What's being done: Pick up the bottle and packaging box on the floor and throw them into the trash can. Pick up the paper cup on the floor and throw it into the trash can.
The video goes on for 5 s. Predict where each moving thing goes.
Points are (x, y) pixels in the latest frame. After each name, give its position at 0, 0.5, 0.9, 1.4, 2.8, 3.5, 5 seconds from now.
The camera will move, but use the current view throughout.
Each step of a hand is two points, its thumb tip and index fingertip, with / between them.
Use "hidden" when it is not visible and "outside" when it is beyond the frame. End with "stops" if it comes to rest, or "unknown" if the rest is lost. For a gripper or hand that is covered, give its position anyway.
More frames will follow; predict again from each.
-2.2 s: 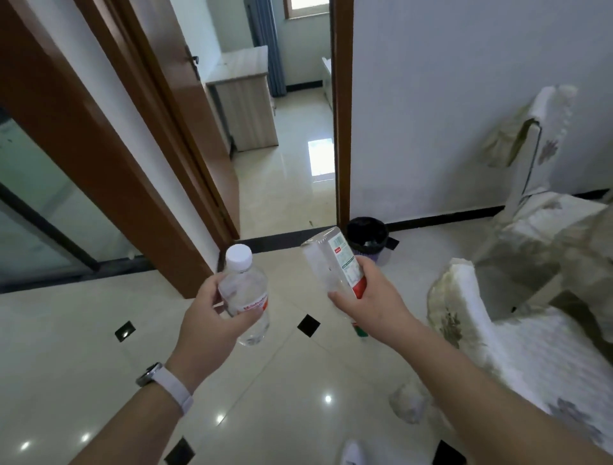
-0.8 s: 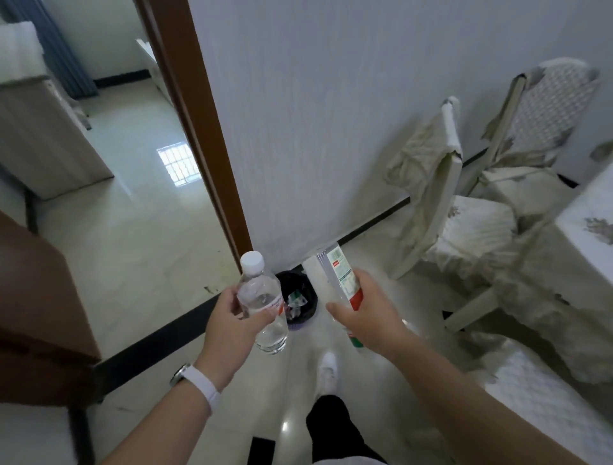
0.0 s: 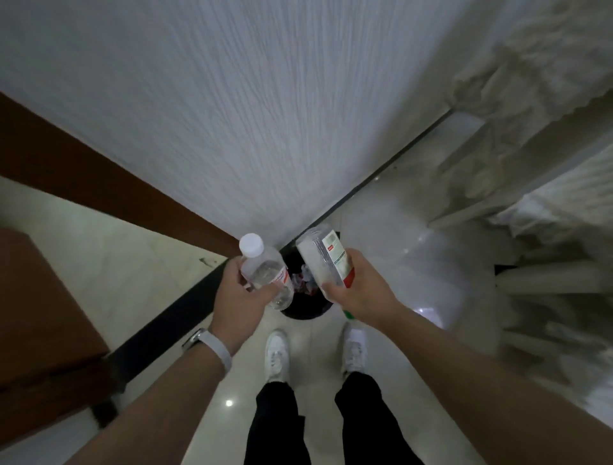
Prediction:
clear plastic bottle with white cap: (267, 274) (293, 274) (294, 273) (294, 273) hidden hidden hidden
clear packaging box with red and green label: (327, 264) (313, 268) (307, 273) (307, 273) hidden hidden hidden
left hand: (281, 286)/(262, 264) (304, 283)/(291, 269) (296, 290)/(289, 278) (295, 270)/(293, 256) unknown
right hand: (322, 284)/(336, 257) (308, 280)/(318, 267) (315, 290)/(323, 278) (325, 277)/(333, 264) unknown

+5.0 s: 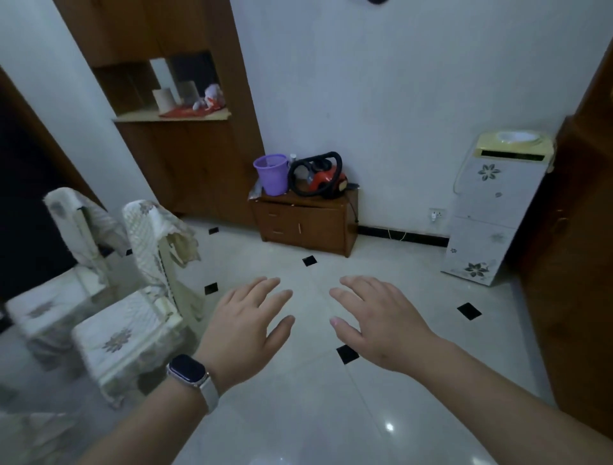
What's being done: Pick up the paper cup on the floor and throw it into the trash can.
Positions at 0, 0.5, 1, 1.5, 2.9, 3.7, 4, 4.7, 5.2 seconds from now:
left hand: (287, 318)/(283, 297) (264, 246)/(259, 237) (235, 189)/(234, 186) (233, 166)/(230, 165) (160, 139)/(155, 139) (120, 136)/(114, 136) (99, 141)/(93, 141) (36, 149)/(30, 151) (3, 155)/outside
right hand: (338, 319)/(339, 299) (301, 238)/(301, 230) (263, 179)/(266, 176) (254, 157)/(255, 157) (175, 135)/(172, 133) (131, 133)/(127, 134) (110, 137)/(106, 138) (47, 141)/(42, 142) (13, 150)/(7, 153)

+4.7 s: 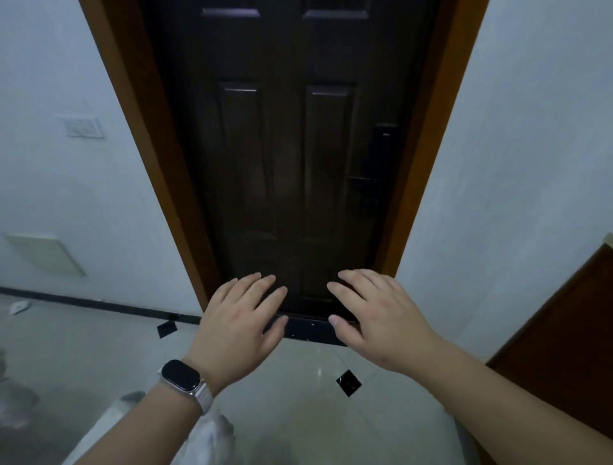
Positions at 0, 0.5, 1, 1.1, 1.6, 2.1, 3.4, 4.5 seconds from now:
left hand: (282, 319)/(279, 296) (262, 231)/(252, 225) (227, 212)/(213, 208) (211, 214)/(196, 212) (106, 213)/(91, 210) (15, 226)/outside outside outside
right hand: (334, 316)/(332, 289) (295, 225)/(289, 216) (259, 195)/(252, 192) (244, 196)/(237, 195) (151, 185)/(143, 186) (69, 193)/(66, 194) outside outside

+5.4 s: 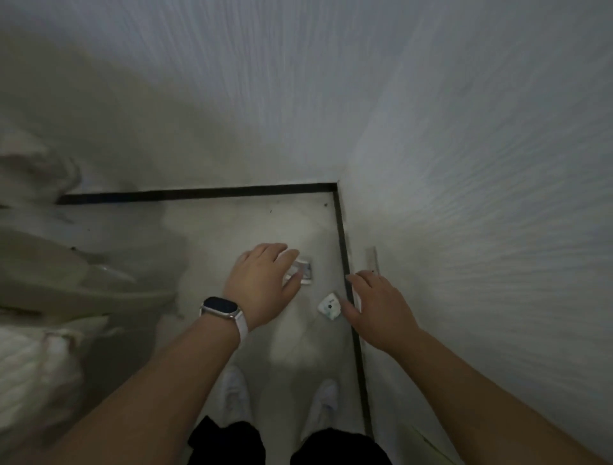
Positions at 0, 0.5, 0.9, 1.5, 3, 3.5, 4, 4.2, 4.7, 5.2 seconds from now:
flattened paper cup with blue-gray pattern: (302, 271) (302, 271) (300, 274) (302, 277) outside hidden hidden hidden hidden hidden
flattened white paper cup with flower print: (329, 307) (329, 307) (326, 309) (321, 312) (154, 270) hidden hidden hidden hidden hidden
left hand: (298, 275)/(293, 256) (297, 285)/(292, 273) (303, 278)/(289, 268) (303, 281)/(298, 278) outside unknown
right hand: (339, 299)/(348, 282) (326, 306)/(334, 295) (320, 308)/(330, 292) (321, 310)/(322, 307) (126, 307)/(60, 310) unknown

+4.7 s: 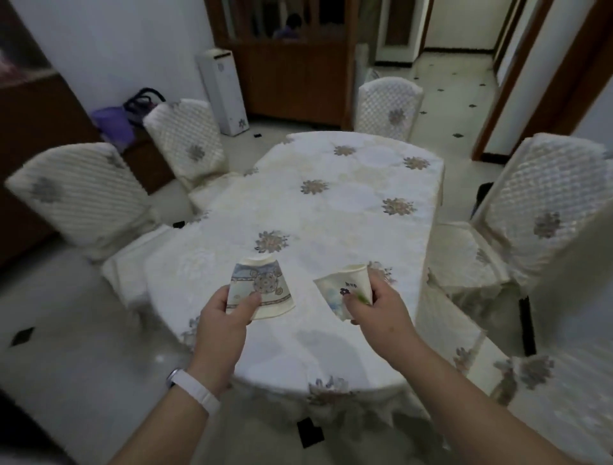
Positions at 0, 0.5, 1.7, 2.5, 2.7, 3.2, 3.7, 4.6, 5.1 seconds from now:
flattened paper cup with blue-gray pattern: (261, 287) (66, 288) outside outside outside outside outside outside (51, 88)
flattened white paper cup with flower print: (345, 291) (143, 272) outside outside outside outside outside (16, 112) (64, 93)
left hand: (257, 293)/(257, 286) (64, 298)/(62, 286) outside outside outside outside outside outside (50, 90)/(51, 87)
right hand: (348, 295)/(343, 286) (152, 278)/(139, 273) outside outside outside outside outside (16, 115)/(14, 114) (64, 94)/(63, 93)

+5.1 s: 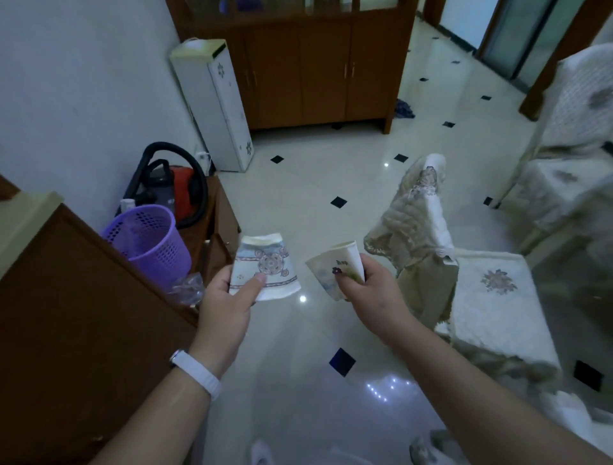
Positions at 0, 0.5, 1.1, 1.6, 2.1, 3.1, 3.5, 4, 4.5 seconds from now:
flattened paper cup with blue-gray pattern: (264, 267) (267, 179) (312, 129) (359, 83) (385, 61) (445, 24) (491, 8) (519, 0) outside
flattened white paper cup with flower print: (336, 269) (307, 183) (340, 139) (390, 95) (411, 73) (462, 34) (513, 20) (542, 1) (574, 1)
left hand: (262, 277)/(260, 264) (264, 184)/(265, 179) (307, 133)/(310, 129) (356, 86)/(358, 82) (383, 63)/(385, 60) (442, 26)/(444, 23) (488, 10)/(491, 7) (517, 1)/outside (553, 0)/outside
right hand: (340, 274)/(335, 272) (310, 189)/(305, 185) (340, 145)/(338, 140) (390, 99)/(389, 95) (410, 74)/(409, 73) (461, 34)/(460, 38) (510, 21)/(510, 22) (541, 2)/(541, 0) (573, 3)/(572, 1)

